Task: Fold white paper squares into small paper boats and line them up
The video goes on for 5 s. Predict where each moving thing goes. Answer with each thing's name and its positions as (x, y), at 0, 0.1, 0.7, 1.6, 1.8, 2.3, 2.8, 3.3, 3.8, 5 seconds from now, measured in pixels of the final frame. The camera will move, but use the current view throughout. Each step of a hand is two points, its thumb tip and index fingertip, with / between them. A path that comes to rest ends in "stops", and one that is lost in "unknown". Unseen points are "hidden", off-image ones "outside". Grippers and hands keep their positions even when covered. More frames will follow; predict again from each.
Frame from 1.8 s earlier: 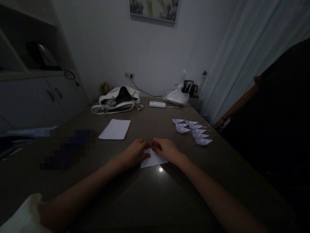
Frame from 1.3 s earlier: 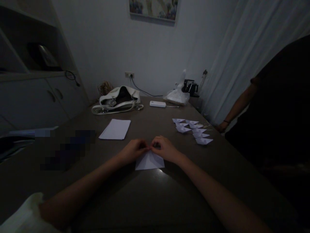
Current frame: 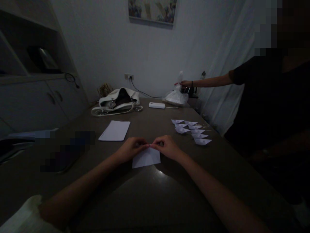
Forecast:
white paper sheet: (147, 157) (148, 156) (153, 151) (159, 145) (156, 148) (153, 147) (154, 145) (152, 146) (151, 147) (149, 143)
left hand: (149, 145)/(148, 148) (149, 145)/(147, 148) (147, 142)/(147, 146) (144, 137)/(144, 140) (145, 139)/(144, 141) (145, 139)/(143, 142) (143, 138)/(142, 140) (145, 137)/(142, 140) (146, 138)/(145, 135) (148, 137)/(143, 144)
right hand: (150, 145)/(151, 148) (150, 144)/(152, 147) (156, 141)/(158, 144) (164, 137)/(166, 139) (160, 139)/(163, 142) (160, 136)/(161, 139) (161, 134)/(161, 135) (158, 137)/(160, 138) (154, 138)/(154, 139) (151, 140)/(153, 139)

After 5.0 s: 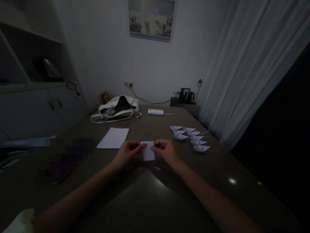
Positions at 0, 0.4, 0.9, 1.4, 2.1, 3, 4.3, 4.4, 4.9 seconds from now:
white paper sheet: (148, 151) (148, 152) (148, 154) (149, 153) (151, 150) (150, 164) (145, 167) (145, 166) (150, 165)
left hand: (147, 145)/(142, 151) (147, 145)/(143, 153) (145, 144)/(142, 153) (147, 146)/(142, 158) (149, 150)/(145, 163) (149, 157)/(145, 165) (148, 152)/(139, 164) (148, 151)/(140, 165) (151, 160)/(140, 171)
right hand: (149, 147)/(152, 147) (151, 144)/(151, 145) (151, 145)/(152, 147) (152, 143)/(152, 146) (154, 141)/(154, 144) (147, 152)/(148, 155) (147, 151)/(153, 164) (148, 149)/(155, 164) (150, 150)/(157, 158)

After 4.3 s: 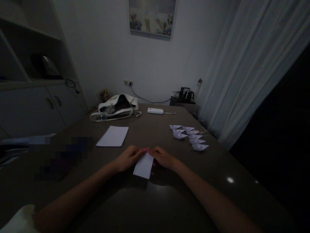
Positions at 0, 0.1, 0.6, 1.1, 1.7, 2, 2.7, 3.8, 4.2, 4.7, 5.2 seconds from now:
white paper sheet: (144, 165) (145, 164) (150, 163) (149, 165) (149, 148) (151, 146) (150, 145) (149, 147) (151, 147) (148, 151) (148, 160)
left hand: (148, 150)/(139, 162) (147, 149)/(140, 163) (151, 158)/(139, 169) (150, 154)/(144, 165) (146, 148)/(140, 158) (146, 147)/(141, 159) (146, 147)/(143, 148) (149, 153)/(148, 145) (148, 150)/(147, 143) (145, 144)/(147, 142) (142, 154)/(141, 152)
right hand: (147, 149)/(153, 162) (148, 148)/(154, 162) (149, 148)/(157, 156) (149, 150)/(155, 158) (155, 141)/(158, 151) (158, 138)/(160, 148) (154, 144)/(158, 148) (150, 149)/(151, 149) (153, 144)/(154, 146) (151, 148)/(152, 145) (152, 157)/(149, 152)

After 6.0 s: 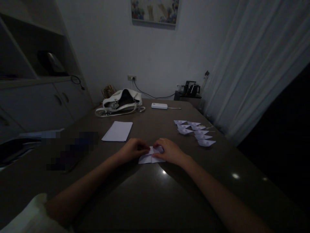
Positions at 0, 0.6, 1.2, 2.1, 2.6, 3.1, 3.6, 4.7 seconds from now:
left hand: (149, 151)/(150, 151) (148, 152)/(152, 151) (149, 156)/(151, 156) (149, 156)/(151, 158) (148, 153)/(152, 156) (145, 154)/(150, 153) (142, 157)/(145, 152) (143, 157)/(150, 150)

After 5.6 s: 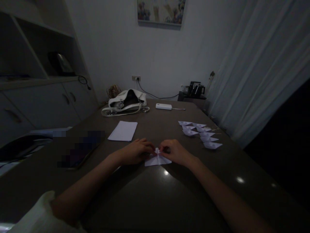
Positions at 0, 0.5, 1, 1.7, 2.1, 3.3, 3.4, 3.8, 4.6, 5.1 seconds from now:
right hand: (161, 152)/(160, 152) (157, 154)/(163, 149) (161, 151)/(160, 151) (160, 159)/(159, 156) stops

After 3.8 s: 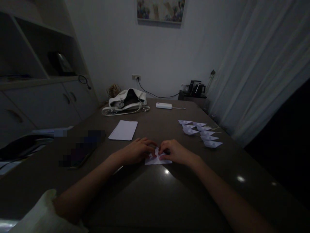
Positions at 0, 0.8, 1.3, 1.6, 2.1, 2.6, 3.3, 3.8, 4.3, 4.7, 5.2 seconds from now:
left hand: (148, 155)/(155, 158) (147, 155)/(157, 157) (147, 155)/(156, 157) (146, 155)/(159, 156) (147, 154)/(159, 158) (147, 155)/(158, 158) (147, 155)/(159, 158) (147, 156)/(158, 157) (149, 158)/(157, 159) (154, 166)/(154, 160) (156, 162)/(154, 160)
right hand: (161, 159)/(159, 156) (161, 159)/(158, 156) (161, 159)/(158, 156) (161, 159)/(158, 157) (161, 148)/(161, 148) (162, 149)/(162, 150) (173, 158)/(174, 158) (160, 148)/(159, 148) (160, 166)/(158, 158) (163, 165)/(159, 159) (161, 159)/(159, 160)

